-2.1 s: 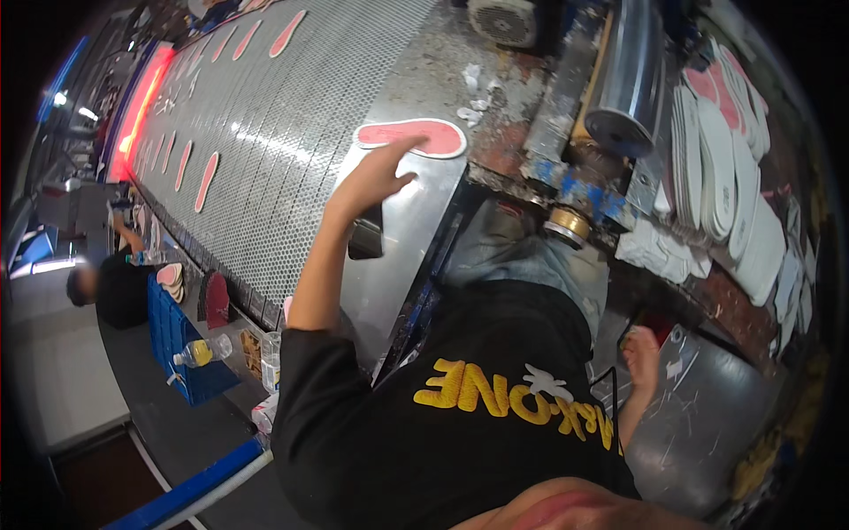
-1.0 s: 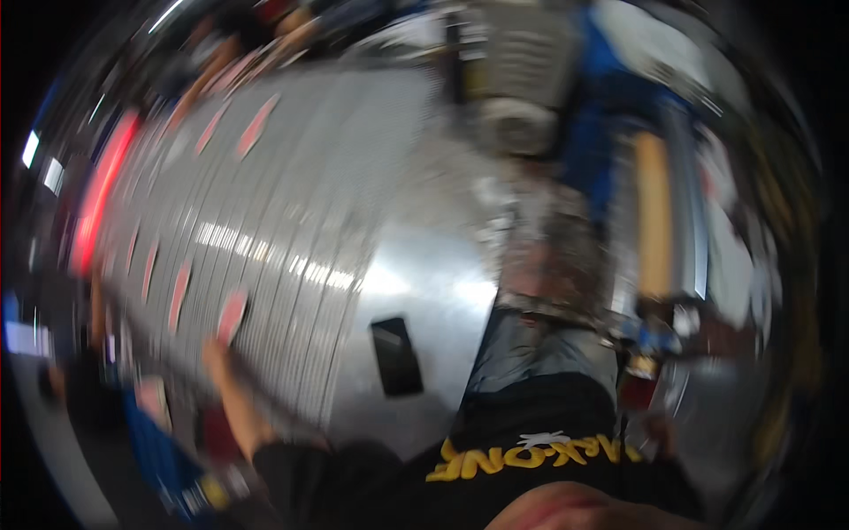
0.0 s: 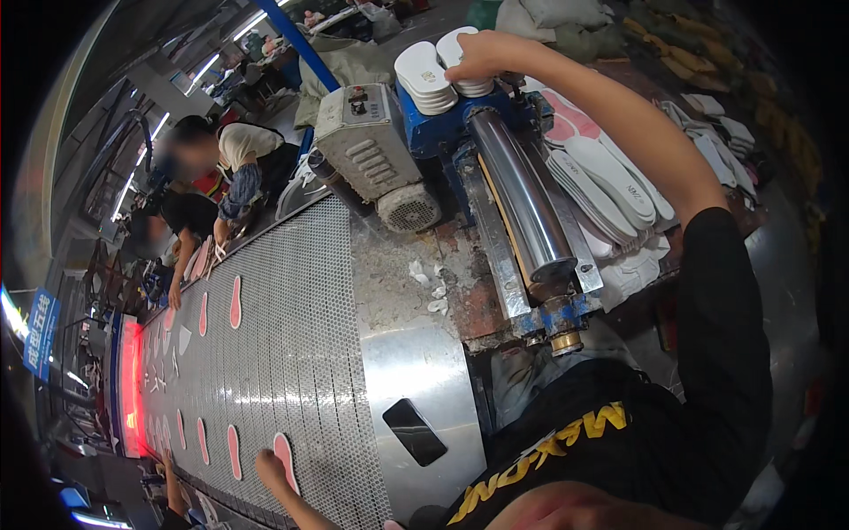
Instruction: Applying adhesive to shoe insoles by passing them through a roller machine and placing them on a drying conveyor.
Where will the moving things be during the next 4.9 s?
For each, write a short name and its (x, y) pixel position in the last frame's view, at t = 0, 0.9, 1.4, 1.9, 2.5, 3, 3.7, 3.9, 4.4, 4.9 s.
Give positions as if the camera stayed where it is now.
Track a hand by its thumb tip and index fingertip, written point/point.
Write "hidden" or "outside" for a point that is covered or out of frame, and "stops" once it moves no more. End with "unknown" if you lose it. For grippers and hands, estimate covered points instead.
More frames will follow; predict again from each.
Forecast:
pink and white insole: (459, 48) (572, 177) (448, 228) (386, 365) (268, 299) (264, 290) stops
pink and white insole: hidden (454, 59) (454, 59) (454, 59) (454, 59) (454, 59) (455, 43) (476, 34) (557, 180) (428, 230)
left hand: (270, 455)/(270, 455) (475, 256)/(458, 192) (421, 275)/(406, 208) (370, 385)/(386, 370) (254, 351)/(275, 341) (385, 318)/(392, 332) (390, 314)/(393, 325) (391, 311)/(392, 320) (452, 228)/(437, 181) (415, 280)/(409, 221)
right hand: (450, 74)/(463, 42) (628, 138)/(605, 133) (566, 167)/(561, 147) (610, 200)/(606, 199) (658, 199)/(660, 211) (510, 40)/(523, 52) (472, 52)/(476, 26) (505, 23)/(497, 22) (595, 136)/(587, 142) (572, 150)/(571, 156)

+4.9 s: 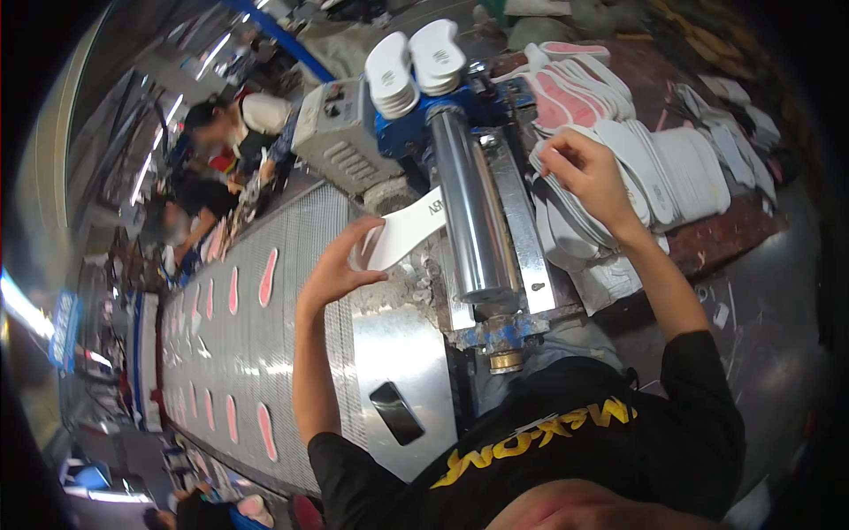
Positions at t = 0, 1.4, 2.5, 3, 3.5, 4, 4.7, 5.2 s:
pink and white insole: (411, 223) (286, 280) stops
pink and white insole: hidden (598, 166) (560, 184) (429, 216) (367, 355) (291, 419) (271, 412) (271, 412)
pink and white insole: hidden hidden hidden (636, 165) (636, 165) (639, 153) (636, 139) (556, 173)
left hand: (386, 277)/(381, 221) (361, 303)/(372, 319) (416, 240)/(412, 211) (410, 266)/(394, 207) (382, 358)/(377, 333) (295, 423)/(302, 416) (329, 332)/(331, 331) (426, 242)/(422, 210)
right hand: (544, 155)/(545, 160) (641, 188)/(645, 185) (629, 161)/(607, 152) (580, 190)/(580, 174) (630, 206)/(651, 193) (631, 194)/(655, 183) (692, 155)/(685, 143) (619, 139)/(603, 139)

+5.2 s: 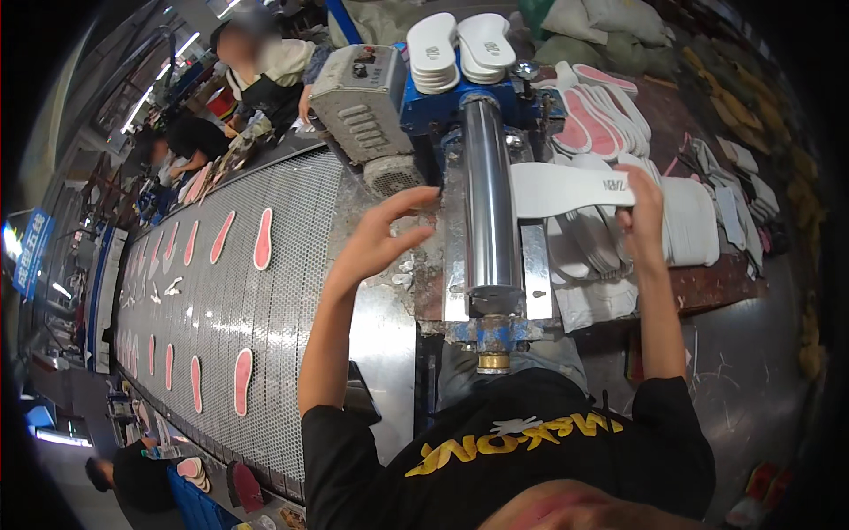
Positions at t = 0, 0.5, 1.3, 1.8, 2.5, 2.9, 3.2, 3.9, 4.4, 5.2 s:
pink and white insole: (570, 188) (426, 203) (291, 389) (294, 413) (281, 401) stops
pink and white insole: (486, 40) (486, 40) (486, 40) (486, 44) (613, 128) (515, 185) (417, 200) (327, 305) (295, 215) (295, 215)
left hand: (431, 228)/(431, 195) (408, 241)/(403, 178) (294, 392)/(299, 379) (313, 376)/(319, 373) (401, 321)/(404, 318) (451, 240)/(453, 167) (385, 241)/(401, 176) (291, 322)/(311, 309) (337, 269)/(345, 278) (357, 284)/(359, 281)
right hand: (634, 172)/(619, 168) (558, 202)/(544, 187) (596, 201)/(585, 202) (498, 52)/(513, 33) (670, 118)/(656, 105) (583, 178)/(568, 168) (568, 212)/(557, 192) (594, 239)/(586, 242) (623, 253)/(616, 247) (621, 237)/(640, 233)

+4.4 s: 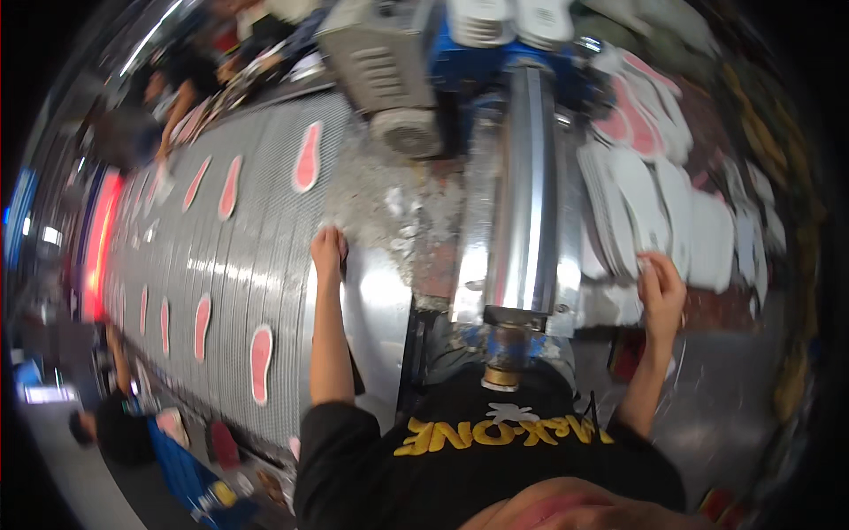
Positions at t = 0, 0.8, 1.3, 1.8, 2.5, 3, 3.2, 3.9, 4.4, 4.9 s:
pink and white insole: (642, 205) (643, 200) (694, 183) (578, 201) (354, 279) (270, 363) (281, 384) (287, 370) (296, 370) (285, 377)
pink and white insole: (479, 9) (479, 9) (479, 9) (479, 9) (479, 9) (479, 9) (479, 9) outside outside (600, 185)
left hand: (324, 227)/(333, 238) (345, 246)/(348, 242) (344, 239)/(347, 234) (463, 247)/(480, 161) (354, 295)/(363, 260) (274, 363)/(282, 347) (286, 385)/(294, 378) (279, 361)/(275, 363) (294, 368)/(287, 368) (428, 233)/(428, 163)
right hand: (644, 263)/(638, 254) (641, 241)/(661, 241) (729, 228)/(725, 219) (613, 195)/(599, 188) (600, 233)/(616, 204) (603, 225)/(614, 199) (602, 225)/(615, 199) (475, 1)/outside outside (677, 172)/(662, 159)

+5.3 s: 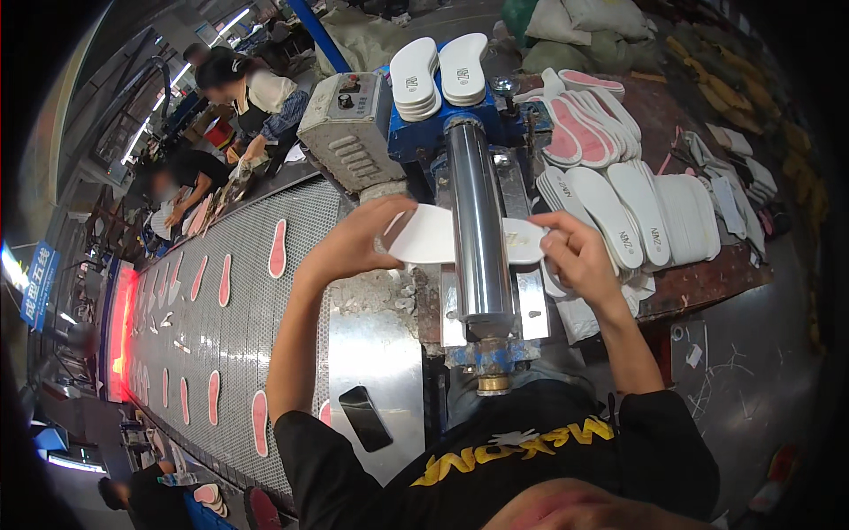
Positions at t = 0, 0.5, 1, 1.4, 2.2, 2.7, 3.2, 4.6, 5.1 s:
pink and white insole: (458, 236) (358, 316) (335, 351) (300, 338) (324, 265) (327, 245) hidden hidden hidden
stack of pink and white insoles: hidden hidden hidden hidden (576, 222) (576, 222) (576, 222) (556, 366) (523, 383)
left hand: (402, 267)/(418, 201) (359, 353)/(363, 330) (311, 377)/(326, 363) (285, 376)/(299, 358) (298, 286)/(308, 285) (351, 290)/(353, 295) (350, 294)/(350, 305) (489, 364)/(517, 362) (447, 361)/(467, 360)
right hand: (550, 237)/(539, 225) (572, 239)/(559, 234) (588, 242)/(579, 242) (591, 240)/(583, 241) (610, 251)/(605, 252) (607, 260)/(613, 279) (614, 253)/(632, 241) (564, 379)/(564, 354) (541, 413)/(541, 378)

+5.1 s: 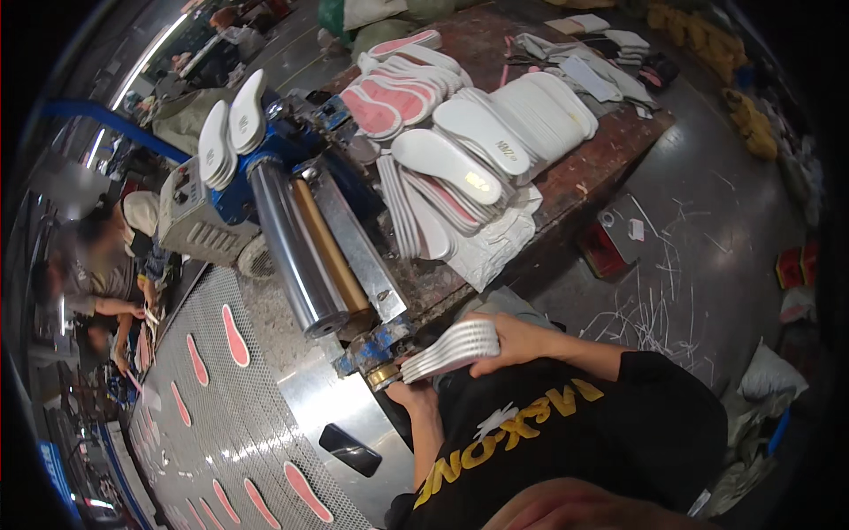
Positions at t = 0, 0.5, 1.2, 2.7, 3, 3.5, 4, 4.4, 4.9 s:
stack of pink and white insoles: (451, 351) (473, 388) (538, 282) (381, 220) hidden hidden hidden hidden hidden
pink and white insole: hidden hidden hidden (291, 276) (291, 318) (312, 442) (330, 492) (328, 481) (335, 482)
left hand: (383, 364)/(401, 354) (397, 354)/(436, 362) (497, 223)/(506, 222) (289, 322)/(256, 275) (311, 364)/(293, 325) (321, 442)/(308, 433) (328, 493)/(323, 481) (325, 493)/(328, 485) (322, 481)/(324, 482)
right hand: (475, 372)/(462, 340) (494, 408)/(487, 383) (564, 318)/(546, 289) (311, 149)/(322, 135) (282, 93)/(292, 85) (286, 86)/(300, 76) (284, 91)/(296, 78) (261, 100)/(274, 85) (207, 170)/(214, 140)

